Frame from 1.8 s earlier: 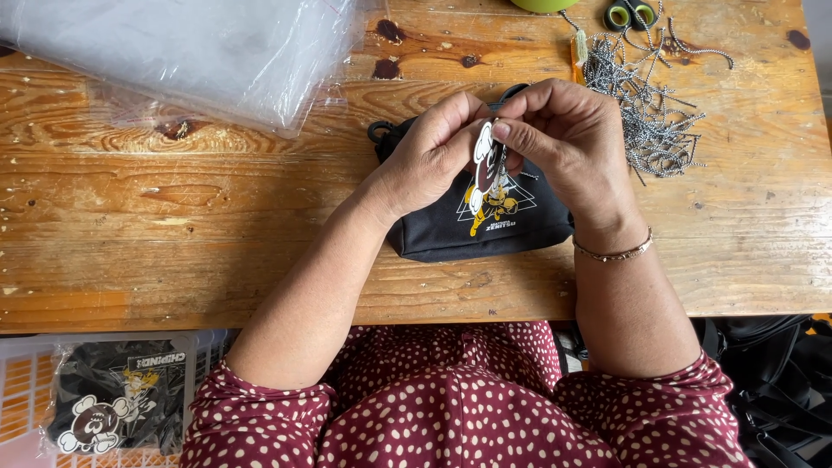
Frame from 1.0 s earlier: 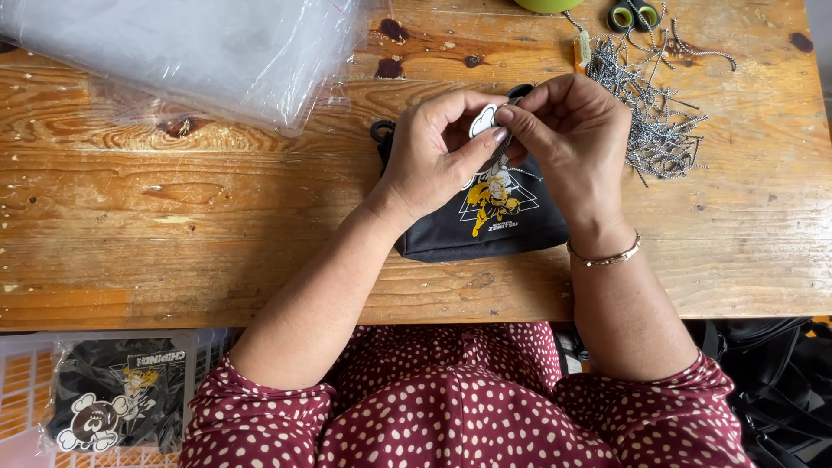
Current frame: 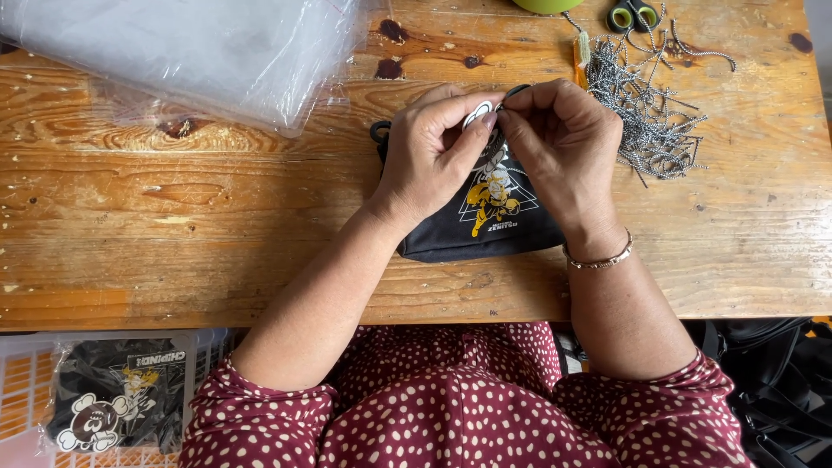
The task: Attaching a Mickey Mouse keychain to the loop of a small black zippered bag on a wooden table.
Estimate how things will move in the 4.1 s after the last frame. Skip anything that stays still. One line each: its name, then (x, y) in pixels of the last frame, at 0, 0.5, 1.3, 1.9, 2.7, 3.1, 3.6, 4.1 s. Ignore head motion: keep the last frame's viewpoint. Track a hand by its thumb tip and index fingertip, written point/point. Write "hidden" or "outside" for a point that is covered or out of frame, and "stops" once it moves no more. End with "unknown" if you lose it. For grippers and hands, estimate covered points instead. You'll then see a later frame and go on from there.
Mickey Mouse keychain tag: (485, 135) (489, 125) (498, 114) (497, 118) (484, 129) (484, 129) (494, 148) (486, 161)
left hand: (493, 116)/(504, 93) (492, 115)/(501, 97) (496, 122)/(507, 103) (495, 121)/(508, 105) (487, 119)/(510, 102) (491, 121)/(512, 100) (488, 120)/(489, 77) (486, 121)/(490, 93)
right hand: (500, 116)/(511, 109) (503, 112)/(517, 105) (506, 105)/(515, 112) (504, 109)/(519, 113) (500, 112)/(509, 123) (501, 108)/(517, 113) (498, 116)/(511, 113) (494, 127)/(501, 123)

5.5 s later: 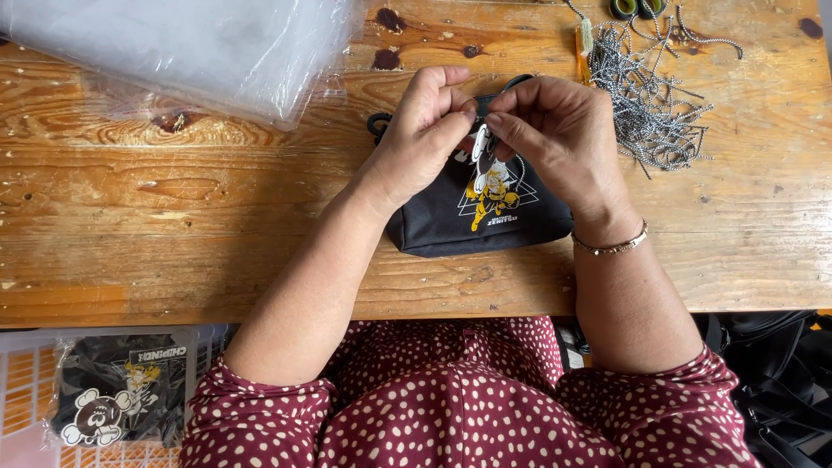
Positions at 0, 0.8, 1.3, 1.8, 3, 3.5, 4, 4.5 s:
Mickey Mouse keychain tag: (484, 157) (490, 156) (490, 159) (487, 173) (488, 173) (489, 173) (495, 174) (513, 161)
silver ball chain: (519, 169) (477, 91) (476, 92) (477, 85) (489, 90) (484, 83) (504, 96) (540, 99)
left hand: (471, 114)/(470, 76) (506, 123)/(483, 135) (487, 107)/(479, 125) (468, 100)/(464, 105) (482, 104)/(477, 105) (481, 94)/(472, 108) (495, 108)/(495, 121) (476, 120)/(445, 90)
right hand: (485, 117)/(493, 114) (487, 113)/(494, 112) (479, 125)/(489, 117) (481, 152)/(488, 144) (510, 110)/(511, 117) (505, 99)/(488, 95) (495, 103)/(488, 100) (545, 89)/(532, 114)

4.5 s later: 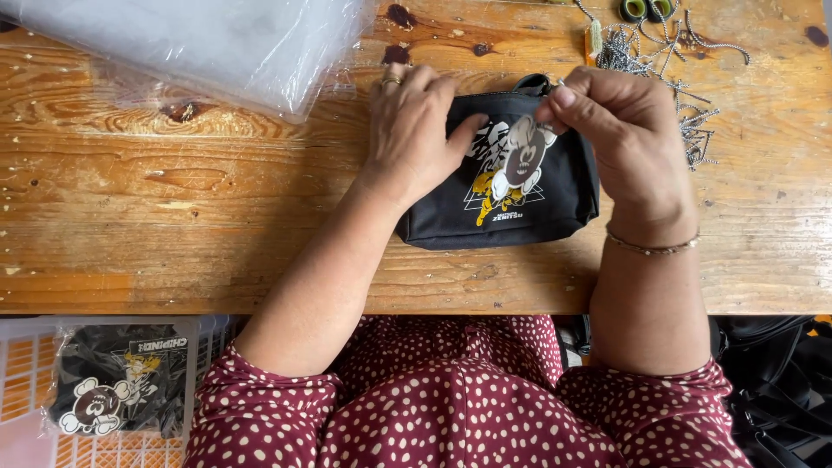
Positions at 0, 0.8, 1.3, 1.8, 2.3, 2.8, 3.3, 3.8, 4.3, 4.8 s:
Mickey Mouse keychain tag: (523, 160) (572, 191) (534, 190) (532, 190) (533, 190) (536, 190) stops
silver ball chain: (551, 99) hidden hidden hidden hidden hidden hidden hidden (503, 91) (502, 86)
left hand: (485, 119)/(454, 89) (473, 112)/(465, 97) (482, 98)/(494, 75) (472, 93)/(481, 91) (484, 83)/(467, 103) (468, 98)/(477, 104) (486, 96)/(482, 94) (494, 79)/(491, 95) (490, 95)/(495, 101) (494, 84)/(490, 92)
right hand: (556, 90)/(543, 114) (538, 88)/(538, 115) (497, 97)/(493, 113) (496, 100)/(497, 120) (497, 98)/(500, 121) (500, 98)/(498, 118) (505, 92)/(502, 112) stops

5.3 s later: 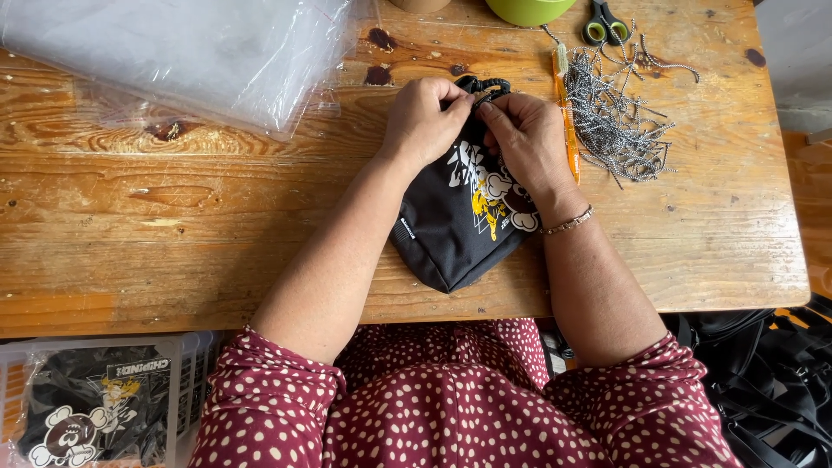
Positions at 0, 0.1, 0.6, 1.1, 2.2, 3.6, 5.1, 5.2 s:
silver ball chain: (480, 100) (479, 101) (476, 100) (473, 99) hidden hidden (490, 151) (490, 152)
left hand: (472, 99)/(473, 108) (473, 94)/(468, 112) (463, 98)/(458, 106) (469, 94)/(462, 108) (477, 97)/(481, 111) (474, 101)/(453, 124) (472, 108)/(472, 126) (472, 112)/(479, 122)
right hand: (480, 104)/(480, 127) (480, 105)/(480, 127) (480, 110)/(479, 121) (481, 114)/(476, 103) (481, 108)/(481, 108) (473, 105)/(486, 106) (472, 117)/(483, 116) (473, 118)/(484, 115)

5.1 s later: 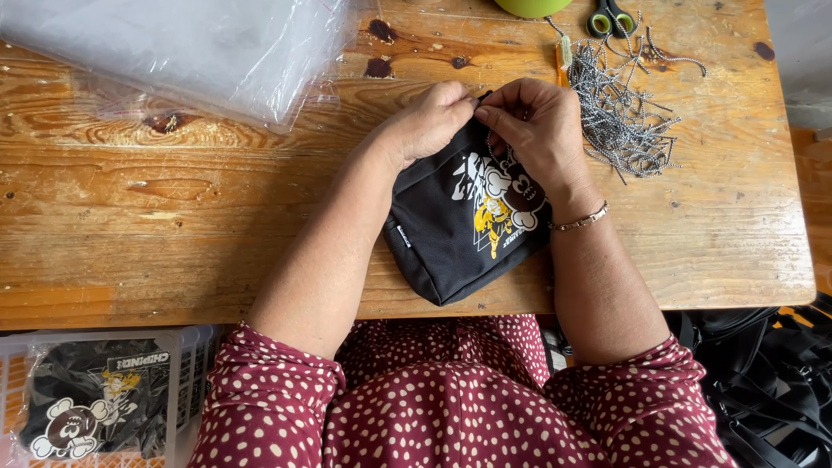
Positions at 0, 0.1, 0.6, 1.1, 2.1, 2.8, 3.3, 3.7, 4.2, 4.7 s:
right hand: (475, 111)/(486, 110) (476, 111)/(486, 109) (471, 110)/(496, 112) (473, 108)/(492, 112) (476, 104)/(487, 107) (480, 108)/(481, 103) (481, 106)/(488, 107) (477, 120)/(487, 117) (488, 118)/(487, 106) (500, 130)/(489, 110)

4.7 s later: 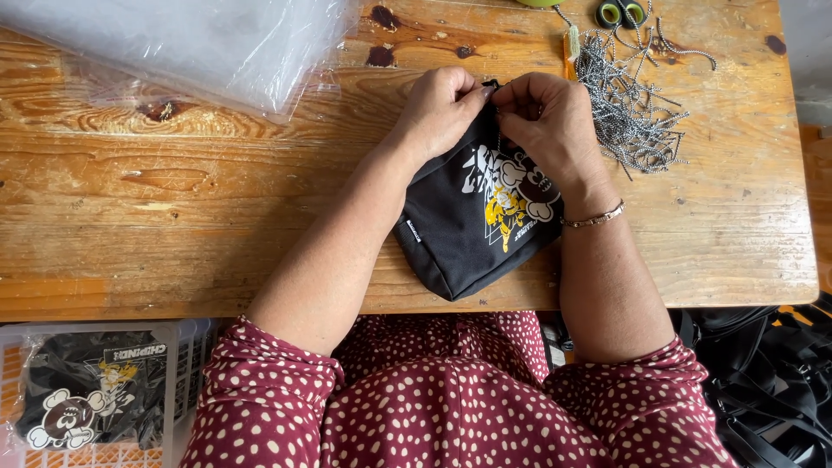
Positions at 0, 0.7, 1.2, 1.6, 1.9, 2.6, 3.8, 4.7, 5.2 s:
small black zippered bag: (477, 191) (478, 179) (475, 178) (472, 174) (471, 175) (472, 177) (472, 179) (482, 194) (482, 194)
Mickey Mouse keychain tag: (536, 183) (536, 174) (532, 172) (524, 166) (523, 169) (516, 176) (526, 177) (511, 160) (507, 150)
silver ball chain: (499, 138) (493, 130) (489, 124) (482, 119) (483, 121) (482, 124) (487, 131) (499, 122) hidden
left hand: (489, 88)/(480, 106) (481, 72)/(467, 91) (478, 72)/(465, 89) (468, 69)/(458, 84) (468, 70)/(458, 86) (471, 73)/(458, 92) (472, 74)/(460, 92) (495, 99)/(488, 103) (497, 85)/(504, 109)
right hand: (504, 122)/(493, 102) (539, 77)/(530, 70) (537, 85)/(547, 104) (503, 138)/(528, 131) (501, 127)/(505, 117) (499, 124)/(499, 117) (496, 183)/(499, 134) (496, 134)/(503, 112) (493, 125)/(508, 94)

